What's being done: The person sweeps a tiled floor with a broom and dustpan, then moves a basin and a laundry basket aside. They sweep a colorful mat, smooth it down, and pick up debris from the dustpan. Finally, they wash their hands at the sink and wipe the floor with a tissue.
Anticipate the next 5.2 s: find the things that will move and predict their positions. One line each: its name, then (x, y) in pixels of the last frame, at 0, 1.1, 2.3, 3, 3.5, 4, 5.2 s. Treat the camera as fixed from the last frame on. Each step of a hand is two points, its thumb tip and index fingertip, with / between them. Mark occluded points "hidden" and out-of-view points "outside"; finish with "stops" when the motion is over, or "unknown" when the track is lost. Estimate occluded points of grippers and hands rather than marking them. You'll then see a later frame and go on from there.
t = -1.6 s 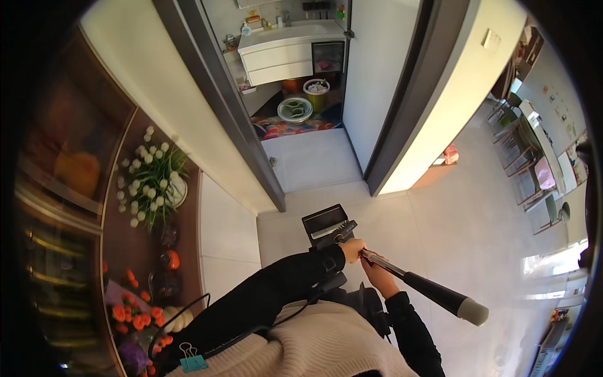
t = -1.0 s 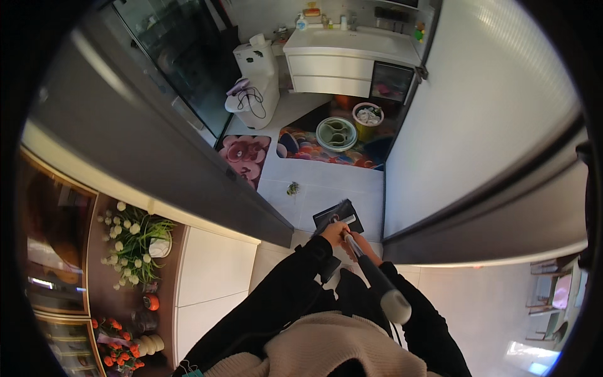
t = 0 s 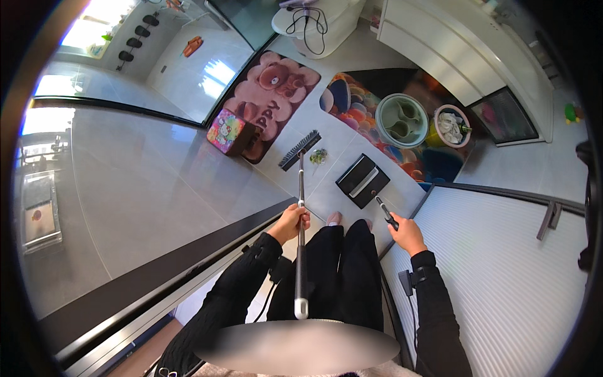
long-handled broom with gray bristles: (301, 188) (330, 194) (325, 193) (330, 199) (310, 194) (293, 197) (310, 181)
black long-handled dustpan: (363, 181) (358, 164) (353, 166) (352, 167) (351, 169) (352, 175) (366, 181)
left hand: (303, 206)/(302, 207) (323, 222)/(326, 216) (317, 223)/(319, 214) (320, 238)/(321, 229) (306, 227)/(303, 219) (295, 232)/(293, 225) (308, 210)/(308, 207)
right hand: (390, 227)/(392, 215) (389, 200)/(389, 191) (390, 200)/(390, 190) (391, 200)/(391, 190) (389, 201)/(390, 191) (406, 208)/(405, 196) (418, 230)/(419, 218)

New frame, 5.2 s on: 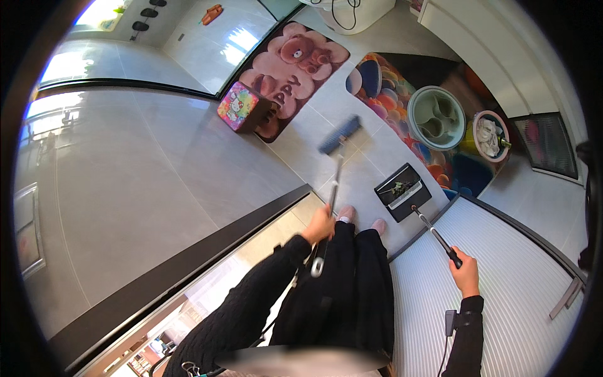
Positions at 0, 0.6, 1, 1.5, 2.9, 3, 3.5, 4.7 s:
long-handled broom with gray bristles: (335, 181) (343, 159) (363, 209) (359, 202) (363, 226) (365, 222) (293, 117) (276, 61)
black long-handled dustpan: (403, 192) (408, 196) (409, 203) (418, 207) (419, 213) (419, 212) (388, 161) (363, 67)
left hand: (331, 216)/(331, 211) (338, 198)/(336, 189) (335, 272)/(331, 250) (323, 268)/(321, 247) (317, 281)/(316, 264) (314, 283)/(313, 266) (299, 173)/(298, 175) (241, 105)/(244, 97)
right hand: (452, 261)/(455, 246) (450, 260)/(453, 247) (451, 257)/(454, 245) (450, 258)/(453, 246) (448, 267)/(452, 256) (447, 267)/(452, 257) (440, 217)/(444, 203) (409, 112)/(412, 105)

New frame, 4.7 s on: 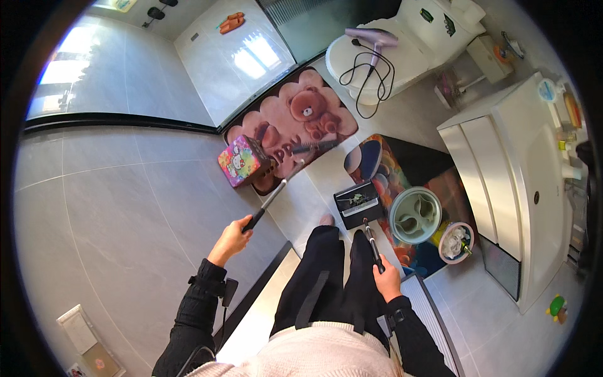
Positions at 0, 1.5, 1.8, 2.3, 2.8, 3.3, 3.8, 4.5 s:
long-handled broom with gray bristles: (285, 181) (264, 185) (246, 185) (261, 165) (253, 180) (271, 219) (260, 241) (265, 251)
black long-handled dustpan: (359, 205) (345, 205) (344, 207) (343, 206) (343, 209) (343, 213) (343, 220) (343, 225)
left hand: (250, 231)/(252, 216) (253, 230)/(252, 221) (220, 225)/(222, 213) (255, 206)/(256, 204) (241, 230)/(240, 218) (258, 267)/(258, 253) (256, 287)/(251, 276) (267, 296)/(263, 285)

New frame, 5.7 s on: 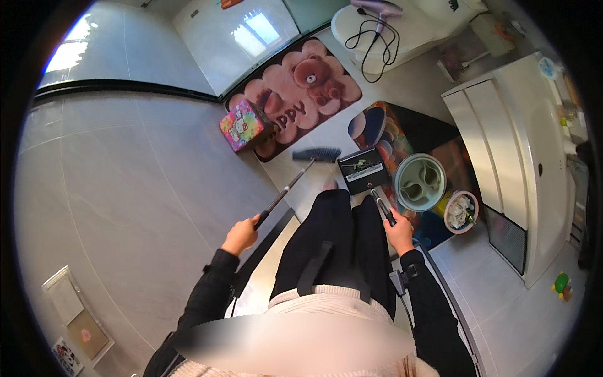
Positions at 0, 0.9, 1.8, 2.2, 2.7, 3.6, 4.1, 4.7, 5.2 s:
long-handled broom with gray bristles: (287, 188) (288, 197) (294, 168) (301, 249) (292, 244) (307, 248) (337, 240) (296, 250) (302, 259)
black long-handled dustpan: (363, 171) (366, 183) (364, 212) (371, 251) (376, 264) (380, 263) (379, 264) (378, 266) (372, 262)
left hand: (253, 230)/(259, 217) (250, 235)/(255, 221) (279, 212)/(278, 196) (274, 293)/(272, 278) (289, 279)/(288, 276) (271, 281)/(278, 267) (288, 262)/(301, 251) (261, 292)/(260, 276) (278, 300)/(276, 287)
right hand: (386, 220)/(392, 208) (395, 248)/(401, 235) (401, 295)/(407, 281) (399, 306)/(405, 294) (395, 312)/(402, 302) (398, 312)/(403, 302) (397, 313)/(403, 305) (397, 313)/(402, 305) (395, 302)/(398, 292)

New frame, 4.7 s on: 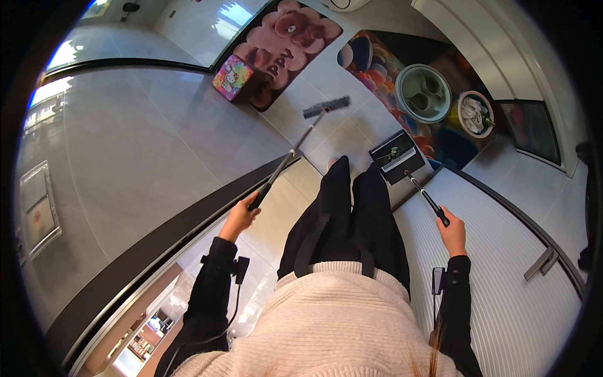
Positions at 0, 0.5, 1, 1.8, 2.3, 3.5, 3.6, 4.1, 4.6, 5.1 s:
long-handled broom with gray bristles: (294, 151) (306, 165) (316, 174) (344, 169) (311, 119) (337, 176) (329, 172) (313, 144) (300, 122) (279, 125)
black long-handled dustpan: (397, 157) (389, 151) (384, 144) (385, 143) (397, 151) (398, 154) (397, 154) (396, 158) (394, 158) (401, 155)
left hand: (260, 209)/(257, 191) (281, 219)/(279, 207) (308, 219)/(307, 216) (318, 217)/(318, 208) (308, 167)/(305, 155) (306, 230)/(307, 215) (298, 230)/(300, 214) (298, 202)/(300, 198) (263, 157)/(259, 162) (221, 155)/(218, 155)
right hand: (438, 218)/(442, 205) (431, 198)/(431, 185) (428, 182)/(425, 170) (432, 178)/(428, 167) (442, 204)/(443, 192) (440, 209)/(438, 198) (439, 208)/(438, 195) (430, 213)/(433, 201) (441, 214)/(449, 202) (442, 187)/(446, 181)

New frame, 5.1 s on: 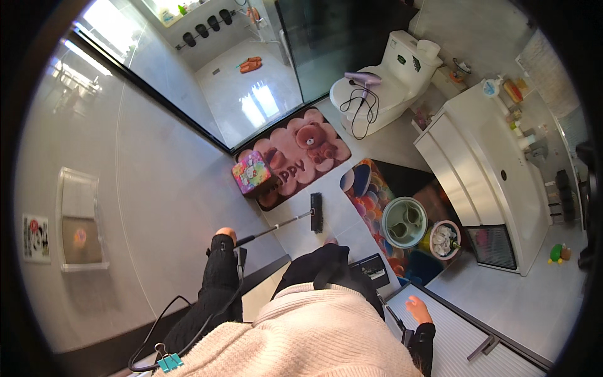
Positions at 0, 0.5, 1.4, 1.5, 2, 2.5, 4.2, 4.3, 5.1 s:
colorful pebble-print mat: (379, 201) (379, 201) (379, 201) (379, 201) (379, 201) (379, 201) (387, 186) (387, 184) (397, 184)
left hand: (233, 246)/(230, 244) (285, 183)/(288, 180) (362, 129)/(364, 127) (357, 130)/(357, 129) (358, 107)/(358, 110) (371, 135)/(369, 138) (386, 152)/(386, 146) (386, 151)/(386, 144) (390, 207)/(388, 205)
right hand: (406, 302)/(409, 297) (402, 265)/(405, 261) (428, 202)/(425, 202) (420, 210)/(418, 210) (356, 180)/(352, 188) (356, 148)/(354, 149) (342, 136)/(343, 141) (342, 137)/(343, 142) (354, 173)/(352, 174)

